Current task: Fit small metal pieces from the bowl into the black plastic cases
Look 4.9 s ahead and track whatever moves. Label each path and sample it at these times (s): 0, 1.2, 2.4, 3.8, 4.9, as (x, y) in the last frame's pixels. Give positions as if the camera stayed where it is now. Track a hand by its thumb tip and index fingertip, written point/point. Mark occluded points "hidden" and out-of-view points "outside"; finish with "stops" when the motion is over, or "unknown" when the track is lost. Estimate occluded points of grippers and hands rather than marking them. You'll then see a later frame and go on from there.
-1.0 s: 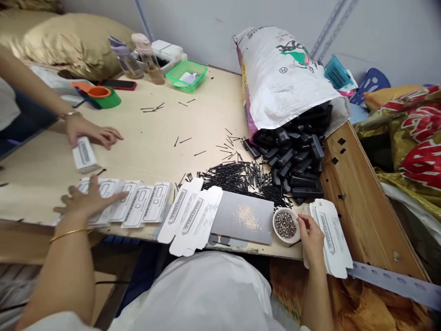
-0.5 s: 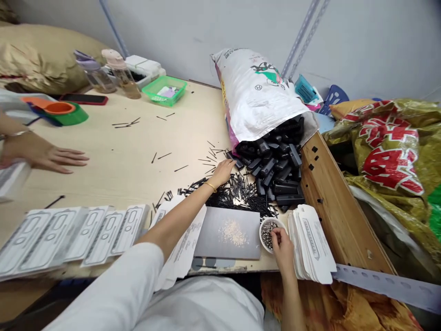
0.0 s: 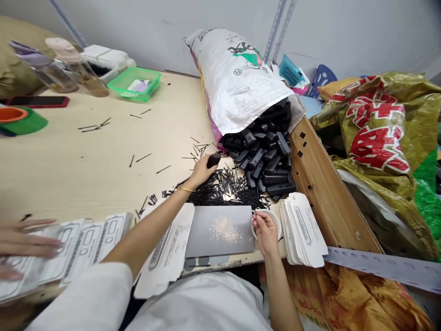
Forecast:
black plastic case: (214, 160) (218, 242) hidden (230, 225) hidden
white printed carton: (167, 250) (167, 250) (196, 253) (195, 223) (219, 217)
small metal piece: (254, 213) (248, 223) hidden hidden hidden
left hand: (217, 167)/(216, 159) (226, 241)/(228, 231) (203, 228)/(203, 205) (195, 232)/(192, 209) (218, 228)/(217, 200)
right hand: (257, 216)/(256, 213) (253, 227)/(250, 224) (210, 209)/(209, 210) (234, 233)/(236, 220) (237, 211)/(230, 209)

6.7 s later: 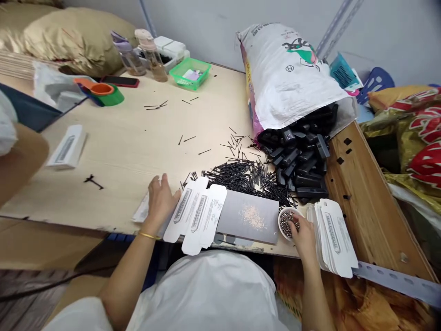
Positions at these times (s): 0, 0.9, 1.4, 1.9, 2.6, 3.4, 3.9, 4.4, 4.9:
white printed sack of black cases: (291, 78) (291, 78) (296, 68) (291, 68) (283, 71) (292, 78) (293, 84) stops
white printed carton: (143, 208) (141, 198) stops
black plastic case: hidden hidden hidden hidden hidden (276, 193) (276, 193) (257, 207) (258, 220)
black plastic case: hidden hidden hidden hidden hidden (254, 227) (254, 227) (254, 227) (379, 151)
left hand: (182, 186)/(173, 175) (291, 161)/(293, 149) (264, 112)/(269, 111) (249, 107)/(250, 108) (235, 111)/(239, 118) (238, 131)/(239, 135) (241, 150)/(237, 139) (252, 209)/(252, 207) (255, 224)/(263, 211)
right hand: (290, 219)/(289, 217) (297, 207)/(294, 204) (308, 158)/(314, 161) (330, 142)/(334, 141) (318, 129)/(317, 137) (331, 141)/(329, 148) (310, 204)/(308, 208) (280, 217)/(277, 213) (362, 159)/(360, 164)

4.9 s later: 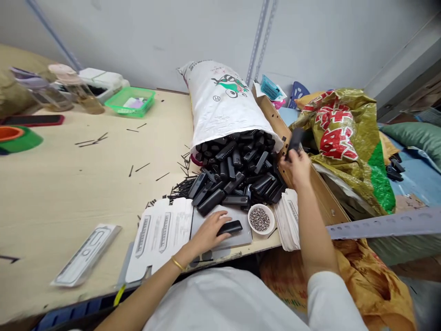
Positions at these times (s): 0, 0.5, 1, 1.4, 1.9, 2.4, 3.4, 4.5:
black plastic case: (229, 227) (231, 227) (231, 225) (231, 224) (218, 212) (214, 213) (213, 214) (222, 207)
black plastic case: (294, 143) (275, 158) hidden hidden hidden hidden hidden hidden
left hand: (227, 232)/(231, 216) (225, 233)/(233, 221) (226, 233)/(233, 221) (227, 231)/(233, 219) (219, 211)/(220, 207) (217, 210)/(216, 206) (211, 210)/(215, 206) (232, 207)/(227, 199)
right hand: (287, 150)/(289, 154) (275, 170)/(276, 164) (274, 156)/(271, 151) (294, 146)/(293, 143) (259, 220)/(258, 223) (259, 219)/(257, 222) (233, 223)/(230, 222) (248, 217)/(247, 219)

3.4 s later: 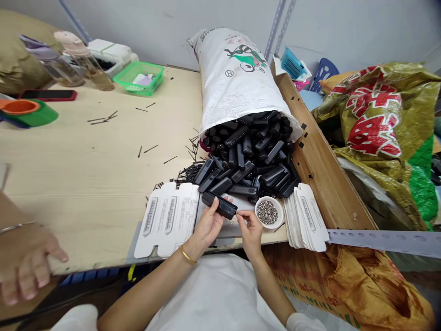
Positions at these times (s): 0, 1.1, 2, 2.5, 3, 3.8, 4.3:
black plastic case: (219, 205) (229, 199) (191, 229) (191, 229) (191, 229) (191, 229) (214, 221)
white printed carton: (178, 218) (178, 218) (171, 220) (199, 223) (208, 230) (211, 230) (201, 187)
left hand: (217, 199)/(222, 195) (240, 197)/(235, 189) (179, 218)/(170, 201) (208, 209)/(214, 194) (216, 214)/(216, 194) (219, 196)/(209, 181) (212, 198)/(200, 186)
right hand: (239, 215)/(236, 213) (257, 211)/(254, 212) (186, 195)/(186, 193) (220, 189)/(223, 189) (221, 195)/(230, 182) (229, 191)/(228, 192) (224, 229)/(225, 215)

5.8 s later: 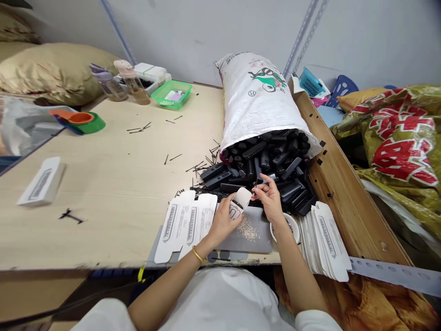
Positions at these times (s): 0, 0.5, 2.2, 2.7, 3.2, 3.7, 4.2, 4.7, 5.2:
white printed carton: (238, 205) (243, 204) (184, 206) (137, 228) stops
black plastic case: hidden hidden hidden hidden (218, 179) (218, 179) (214, 176) (233, 210) (231, 211)
white printed carton: hidden hidden hidden hidden (197, 229) (212, 229) stops
stack of flat white cartons: (186, 226) (186, 226) (186, 226) (185, 227) (195, 232) (204, 229) stops
small metal piece: hidden hidden hidden hidden hidden hidden (275, 224) (251, 221) (247, 220)
left hand: (240, 213)/(235, 194) (245, 211)/(240, 192) (200, 202)/(189, 192) (185, 216)/(175, 213) (201, 215)/(198, 214) (225, 194)/(228, 186) (226, 185)/(231, 182) (229, 199)/(229, 200) (225, 203)/(227, 203)
right hand: (254, 189)/(256, 178) (264, 189)/(272, 175) (249, 212)/(246, 206) (222, 224)/(219, 220) (225, 224)/(219, 223) (279, 229)/(277, 231) (279, 222)/(280, 221) (253, 221)/(251, 220) (251, 221)/(248, 221)

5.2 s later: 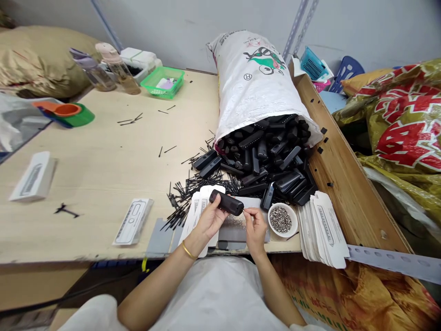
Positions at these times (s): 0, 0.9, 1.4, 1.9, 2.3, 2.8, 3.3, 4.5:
black plastic case: (227, 202) (247, 201) hidden hidden hidden hidden hidden (217, 186)
white printed carton: (207, 219) (207, 219) (202, 220) (217, 231) (221, 229) (222, 238) (218, 238) (205, 200)
left hand: (220, 195)/(223, 194) (248, 209)/(241, 187) (212, 214)/(205, 194) (219, 208)/(240, 211) (229, 205)/(225, 189) (231, 208)/(222, 195) (229, 207)/(223, 189) (211, 207)/(210, 185)
right hand: (247, 212)/(244, 212) (257, 203)/(254, 202) (216, 198)/(218, 197) (234, 193)/(240, 196) (238, 196)/(236, 193) (233, 198)/(233, 198) (237, 201)/(236, 203) (231, 186)/(230, 190)

